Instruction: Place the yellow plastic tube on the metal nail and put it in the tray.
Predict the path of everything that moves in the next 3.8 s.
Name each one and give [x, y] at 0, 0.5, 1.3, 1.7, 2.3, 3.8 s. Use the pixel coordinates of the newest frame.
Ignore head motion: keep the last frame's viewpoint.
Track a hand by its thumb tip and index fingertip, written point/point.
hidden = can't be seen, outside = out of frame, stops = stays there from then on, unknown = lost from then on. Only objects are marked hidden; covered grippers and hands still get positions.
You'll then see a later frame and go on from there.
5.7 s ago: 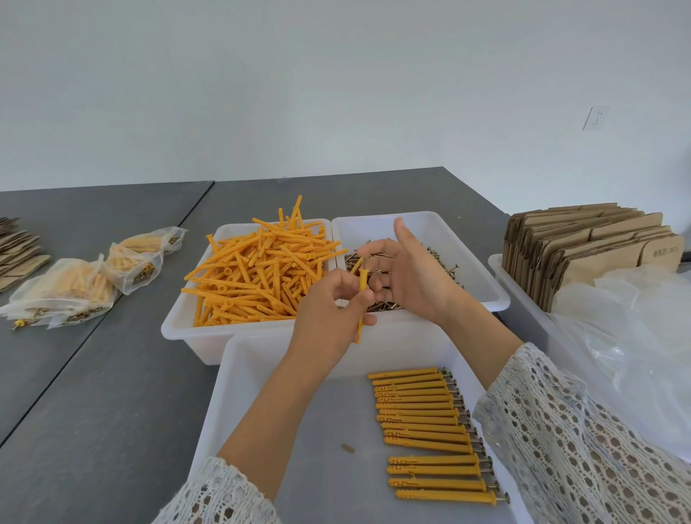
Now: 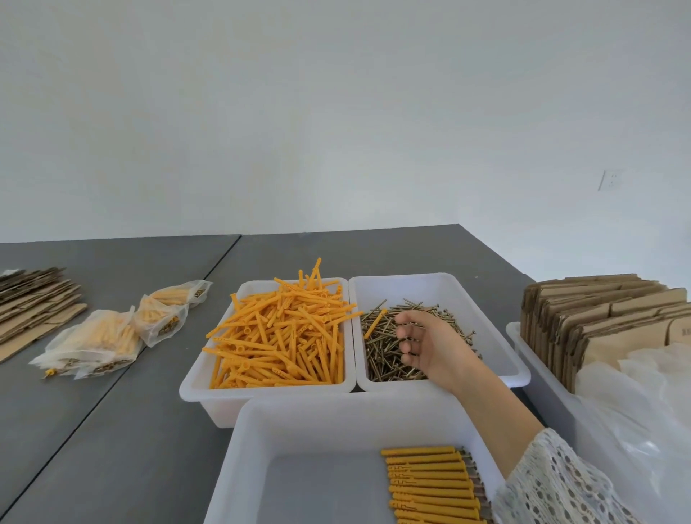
right hand: [402, 316]/[393, 320] [401, 316]/[393, 320] [399, 351]/[401, 342] [395, 358]/[396, 365] [402, 355]/[395, 364] [407, 305]/[398, 331]

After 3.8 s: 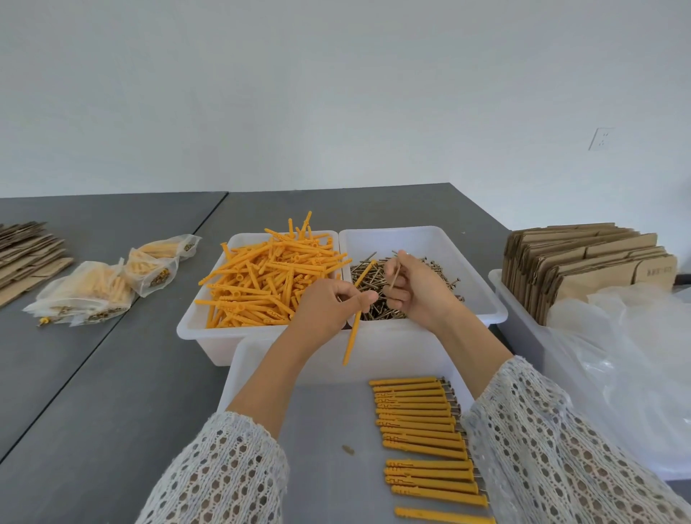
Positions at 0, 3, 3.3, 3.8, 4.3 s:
yellow plastic tube: [353, 333] [442, 506] stops
left hand: [375, 290]/[366, 311] [380, 285]/[379, 299] [322, 303]/[322, 309] [319, 288]/[326, 285] [334, 287]/[336, 277]
right hand: [396, 252]/[387, 275] [402, 293]/[398, 294] [390, 300]/[405, 306] [389, 300]/[407, 311] [401, 284]/[408, 300]

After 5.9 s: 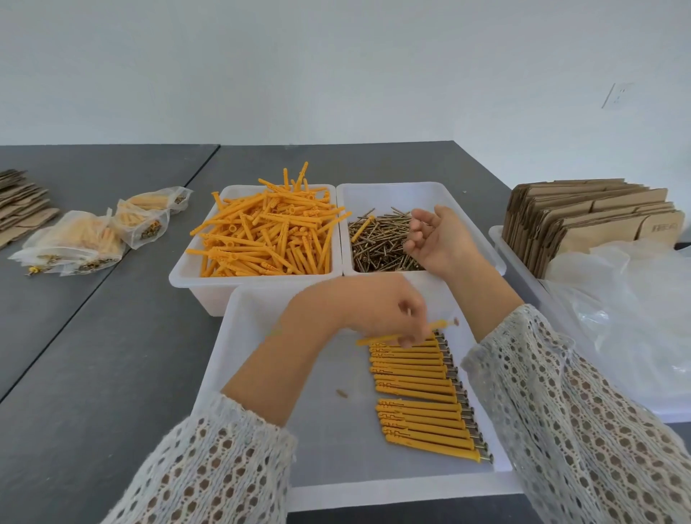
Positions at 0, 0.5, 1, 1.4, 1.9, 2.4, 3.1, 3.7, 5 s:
yellow plastic tube: [402, 334] [432, 470] [432, 455] stops
metal nail: [452, 322] [490, 475] [486, 456] stops
yellow plastic tube: hidden hidden hidden hidden hidden [305, 233] [339, 223] [342, 222] [334, 228]
metal nail: hidden hidden hidden hidden hidden [410, 223] [403, 232] [384, 225] [378, 217]
left hand: [425, 328]/[418, 341] outside [481, 323]/[475, 332] [327, 259]/[315, 252] [315, 245]/[321, 266] [307, 227]/[312, 217] [343, 223]/[341, 220] [341, 226]/[343, 218] [322, 220]/[318, 231]
right hand: [431, 211]/[412, 216] [418, 218]/[410, 217] [405, 227]/[396, 236] [380, 257]/[395, 269] [397, 228]/[393, 235] [416, 228]/[402, 214] [415, 203]/[392, 222] [372, 229]/[373, 233] [388, 222]/[386, 218]

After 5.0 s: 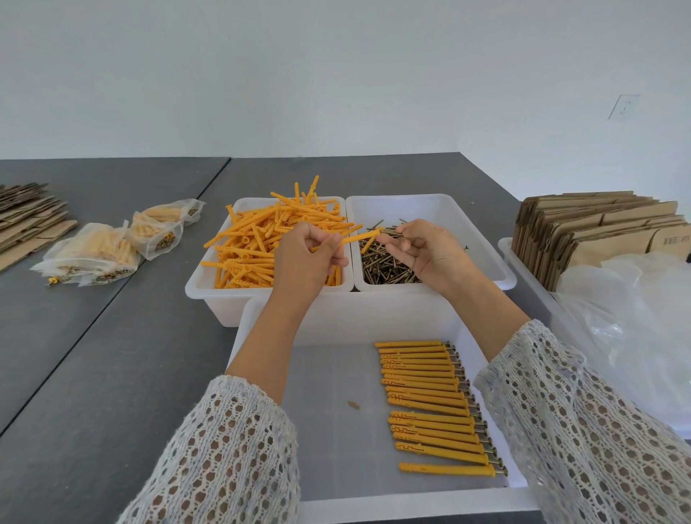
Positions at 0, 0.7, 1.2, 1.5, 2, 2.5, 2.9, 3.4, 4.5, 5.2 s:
yellow plastic tube: [345, 241] [350, 249] [392, 262] [442, 333] [441, 471] [441, 478] stops
metal nail: [389, 230] [398, 247] [423, 226] [488, 305] [508, 471] [501, 483] stops
left hand: [334, 234]/[331, 243] [344, 241]/[338, 250] [394, 264]/[398, 265] [438, 338]/[446, 340] [457, 455]/[453, 445] [469, 377]/[468, 377] [330, 262]/[326, 268] [316, 262]/[318, 270] [322, 271]/[318, 291] [318, 256]/[325, 255]
right hand: [399, 235]/[397, 231] [392, 242]/[391, 244] [438, 193]/[398, 234] [448, 209]/[430, 224] [431, 221]/[425, 229] [417, 230]/[414, 233] [390, 265]/[392, 276] [396, 264]/[406, 274] [415, 240]/[419, 243] [409, 234]/[413, 237]

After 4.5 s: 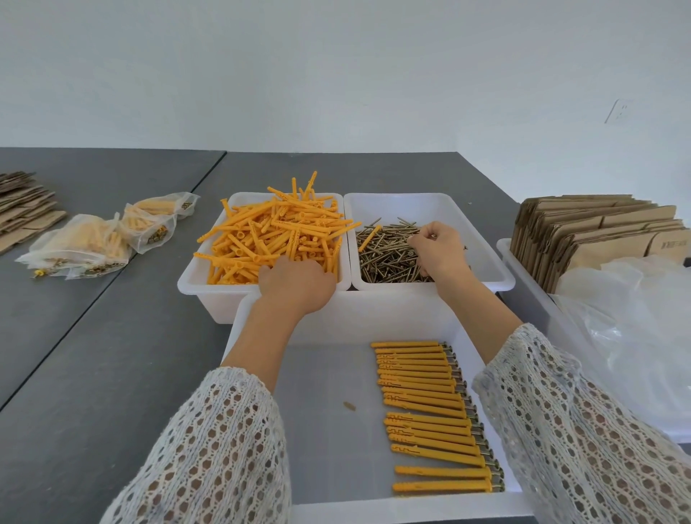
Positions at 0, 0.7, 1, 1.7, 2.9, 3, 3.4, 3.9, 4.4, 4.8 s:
yellow plastic tube: hidden [326, 255] [333, 253] [342, 247] hidden hidden hidden [442, 493] stops
metal nail: [428, 237] [424, 230] [397, 242] [367, 234] hidden hidden hidden [504, 491] stops
left hand: [319, 269]/[314, 288] [315, 253]/[322, 252] [328, 250]/[332, 249] [342, 247]/[347, 243] unknown
right hand: [413, 239]/[418, 242] [408, 233]/[412, 236] [398, 223]/[387, 228] [388, 209]/[357, 219] [415, 223]/[401, 226] [414, 223]/[401, 227] [419, 235]/[403, 242] [407, 261]/[411, 267] [415, 255]/[418, 266] [416, 234]/[409, 237]

